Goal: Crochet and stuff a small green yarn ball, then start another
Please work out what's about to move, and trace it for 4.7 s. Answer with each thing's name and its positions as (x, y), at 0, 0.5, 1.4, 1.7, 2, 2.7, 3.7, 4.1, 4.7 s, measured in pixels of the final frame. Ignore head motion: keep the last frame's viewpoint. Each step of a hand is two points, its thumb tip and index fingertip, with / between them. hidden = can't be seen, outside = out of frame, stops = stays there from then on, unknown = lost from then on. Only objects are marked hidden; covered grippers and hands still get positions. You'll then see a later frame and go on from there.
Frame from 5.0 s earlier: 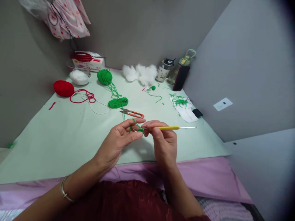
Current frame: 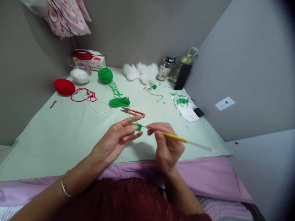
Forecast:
yellow-handled crochet hook: (174, 137) (156, 151) (169, 144) (173, 139) (168, 138) (174, 127) (149, 108) (145, 113) hidden
small green crochet piece: (139, 128) (139, 128) (139, 130) (138, 128) (144, 131) (140, 127) (127, 112) (128, 113) hidden
left hand: (141, 126)/(143, 117) (143, 127)/(144, 118) (142, 129)/(142, 117) (140, 126)/(143, 118) (146, 130)/(146, 117) (143, 125)/(143, 113) (131, 105)/(126, 110) (129, 105)/(126, 114) unknown
right hand: (154, 130)/(148, 128) (146, 134)/(141, 128) (149, 136)/(142, 132) (153, 132)/(147, 129) (151, 130)/(143, 129) (159, 123)/(154, 123) (176, 86)/(177, 85) unknown

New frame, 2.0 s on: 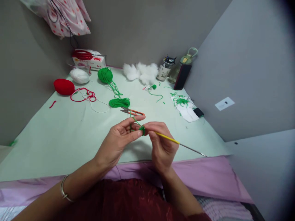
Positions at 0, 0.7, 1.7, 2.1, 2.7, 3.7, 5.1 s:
yellow-handled crochet hook: (168, 138) (173, 127) (148, 108) (145, 113) hidden (161, 154) (178, 141)
small green crochet piece: (143, 131) (140, 127) (127, 112) (128, 113) hidden (135, 147) (148, 137)
left hand: (146, 130)/(145, 117) (142, 125)/(142, 113) (130, 105)/(125, 110) (128, 105)/(125, 114) unknown
right hand: (150, 130)/(143, 129) (158, 123)/(153, 123) (176, 86)/(177, 85) unknown

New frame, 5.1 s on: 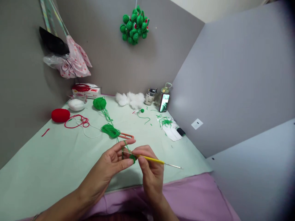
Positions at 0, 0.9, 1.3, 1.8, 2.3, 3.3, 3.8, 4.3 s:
yellow-handled crochet hook: (152, 160) (144, 153) (138, 145) (135, 143) (135, 145) (137, 146) stops
small green crochet piece: (133, 158) (127, 154) (123, 151) stops
left hand: (135, 156)/(135, 141) (129, 152)/(127, 137) (124, 147)/(122, 137) (123, 148)/(123, 139) (124, 151)/(124, 141) (123, 148)/(122, 139) (122, 148)/(122, 140) (124, 149)/(122, 141)
right hand: (138, 156)/(132, 153) (132, 150)/(127, 150) (127, 146)/(123, 147) (126, 145)/(124, 146) (125, 147)/(124, 147) (126, 146)/(121, 147) stops

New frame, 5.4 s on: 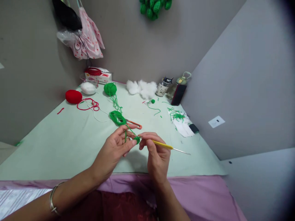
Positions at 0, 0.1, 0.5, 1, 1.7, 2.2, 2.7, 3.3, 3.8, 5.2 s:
yellow-handled crochet hook: (162, 145) (163, 145) (164, 140) (171, 168) (177, 146) (175, 148) (164, 142) (169, 141) (169, 142) (164, 151)
left hand: (139, 138)/(138, 127) (138, 138)/(138, 127) (137, 138)/(137, 128) (137, 141)/(137, 129) (143, 136)/(145, 125) (142, 135)/(144, 129) (136, 142)/(138, 130) (141, 143)/(145, 133) (139, 143)/(142, 132) (141, 143)/(143, 131)
right hand: (147, 139)/(142, 138) (148, 139)/(143, 140) (155, 138)/(148, 140) (149, 152)/(140, 150) (159, 141)/(151, 142) (155, 141)/(149, 138) (153, 139)/(146, 140) (161, 139)/(154, 142) (158, 140)/(151, 142) (150, 143)/(145, 143)

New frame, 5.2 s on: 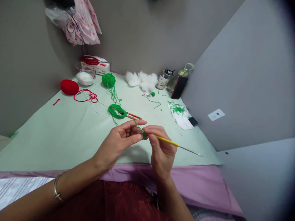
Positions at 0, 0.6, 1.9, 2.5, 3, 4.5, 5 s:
yellow-handled crochet hook: (168, 141) (177, 145) (168, 141) (178, 146) (178, 143) (176, 141) (179, 151)
right hand: (153, 133)/(147, 133) (159, 140)/(150, 137) (153, 135)/(148, 134) (160, 140)/(152, 137) (159, 138)/(151, 137) (160, 136)/(152, 135) (158, 142)/(149, 141)

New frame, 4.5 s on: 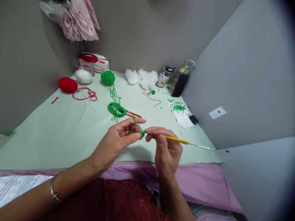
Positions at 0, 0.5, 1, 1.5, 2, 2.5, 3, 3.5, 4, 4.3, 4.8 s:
yellow-handled crochet hook: (176, 139) (179, 150) (176, 143) (179, 141) (173, 134) (181, 150) (175, 154) (173, 141) (178, 140) (172, 139) (179, 143)
right hand: (159, 134)/(152, 133) (157, 141)/(149, 139) (158, 137)/(151, 135) (160, 135)/(154, 134) (163, 132)/(156, 132) (160, 142)/(152, 139) (151, 142)/(145, 138) (158, 135)/(151, 135) (159, 135)/(153, 133) (156, 134)/(150, 133) (162, 139)/(154, 137)

